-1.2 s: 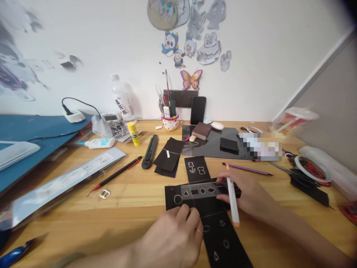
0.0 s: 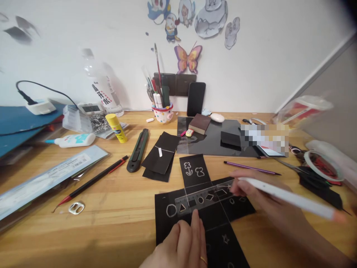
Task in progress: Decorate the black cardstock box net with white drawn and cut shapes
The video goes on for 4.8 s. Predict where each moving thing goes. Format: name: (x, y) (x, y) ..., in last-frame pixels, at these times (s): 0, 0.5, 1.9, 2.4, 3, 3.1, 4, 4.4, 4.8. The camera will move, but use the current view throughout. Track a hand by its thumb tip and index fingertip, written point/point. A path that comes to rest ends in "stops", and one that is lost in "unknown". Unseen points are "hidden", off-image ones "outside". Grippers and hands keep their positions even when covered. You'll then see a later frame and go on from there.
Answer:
white marker with orange ends: (287, 197) (225, 212) (226, 176) (224, 187) (221, 189) (221, 189) (225, 188) (221, 185) (220, 181)
clear plastic stencil ruler: (208, 197) (217, 193) (214, 187) (217, 184) stops
right hand: (239, 181)/(230, 177) (227, 194)/(216, 184) (203, 180)/(202, 183) (199, 185)/(209, 191) (199, 187)/(208, 193) (199, 188)/(208, 193) (203, 185)/(211, 190) (202, 183)/(210, 189) (204, 186)/(208, 188)

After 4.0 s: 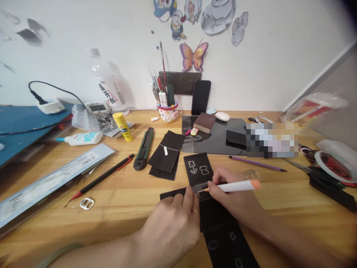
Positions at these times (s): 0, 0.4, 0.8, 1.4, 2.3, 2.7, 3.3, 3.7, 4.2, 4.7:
white marker with orange ends: (233, 187) (228, 184) (227, 180) (229, 169) (240, 172) (242, 176) (243, 186) (241, 188) (235, 176) (232, 191)
left hand: (188, 210)/(196, 194) (197, 210)/(196, 194) (197, 210)/(196, 195) (195, 209)/(197, 193) (201, 201)/(196, 204) (208, 195)/(209, 190) (208, 196)/(209, 191) (208, 196)/(209, 190) (207, 195)/(207, 190) (207, 195)/(202, 196)
right hand: (209, 183)/(218, 189) (209, 182)/(217, 188) (210, 185)/(215, 187) (209, 174)/(217, 178) (221, 176)/(229, 179) (221, 181)/(229, 184) (218, 184)/(227, 191) (217, 185)/(226, 191) (216, 184)/(223, 186) (214, 186)/(222, 192)

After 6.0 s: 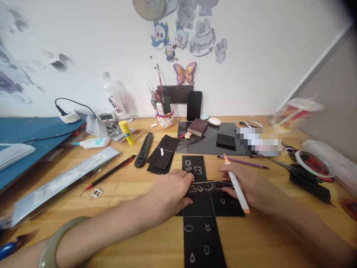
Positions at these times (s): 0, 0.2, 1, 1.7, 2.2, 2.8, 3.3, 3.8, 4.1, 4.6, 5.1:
white marker with orange ends: (237, 186) (241, 189) (224, 200) (227, 186) (236, 178) (242, 179) (229, 185) (217, 196) (217, 199) (223, 198) (218, 192)
clear plastic stencil ruler: (209, 187) (207, 187) (202, 198) (202, 199) (197, 199) (192, 200) stops
left hand: (188, 199)/(191, 187) (189, 193)/(191, 191) (185, 206)/(189, 197) (187, 205)/(189, 197) (177, 201)/(180, 198) (185, 206)/(186, 195) (186, 205)/(183, 197) stops
right hand: (227, 186)/(220, 174) (229, 182)/(223, 176) (218, 193)/(210, 187) (206, 190)/(213, 193) (212, 177)/(221, 184) (216, 174)/(215, 178) (206, 184)/(213, 189) (197, 197)/(202, 200) (196, 197)/(201, 202) (203, 196)/(207, 200) (202, 197)/(207, 200)

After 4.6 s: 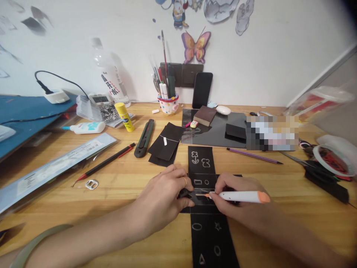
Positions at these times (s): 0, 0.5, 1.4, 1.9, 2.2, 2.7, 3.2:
white marker with orange ends: (239, 197) (234, 190) (225, 173) (242, 197) (251, 199) (247, 195) (245, 193)
clear plastic stencil ruler: (201, 198) (202, 197) (204, 196) (201, 192) (201, 180) (191, 176) (193, 173)
left hand: (193, 200)/(191, 194) (193, 201)/(192, 194) (193, 200)/(191, 194) (189, 200)/(193, 191) (191, 185)/(205, 186) (163, 170)/(169, 165) (160, 181)/(170, 176)
right hand: (214, 193)/(219, 198) (212, 194)/(220, 198) (203, 177)/(207, 183) (230, 210)/(222, 179) (235, 199)/(231, 185) (240, 204)/(238, 179) (238, 198)/(239, 184)

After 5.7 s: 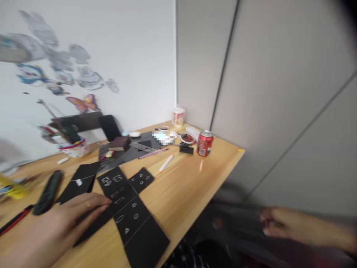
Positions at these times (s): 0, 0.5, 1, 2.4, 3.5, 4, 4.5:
clear plastic stencil ruler: (143, 147) (143, 147) (143, 147) (150, 146) stops
small brown notebook: (119, 144) (119, 144) (119, 144) (123, 138) (141, 132) stops
banded stack of black cards: (78, 185) (78, 185) (81, 176) (81, 178) (79, 178) (75, 177) (70, 180)

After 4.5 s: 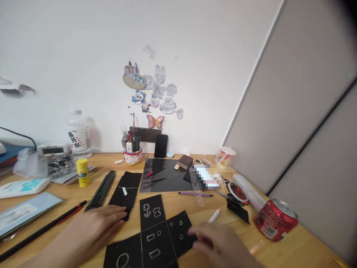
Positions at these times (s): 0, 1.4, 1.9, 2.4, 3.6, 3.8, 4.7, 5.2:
black cross-shaped cardstock box net: (157, 245) (165, 240) (165, 238) (168, 236) (163, 235) stops
dark green utility knife: (102, 191) (102, 191) (102, 191) (102, 191) (137, 176) (170, 194) (189, 201) (211, 216)
left hand: (120, 224)/(129, 218) (126, 263)/(146, 233) (131, 266)/(146, 233) outside/(146, 234) outside/(144, 238) outside/(144, 236) outside/(144, 232) (153, 230)/(160, 232)

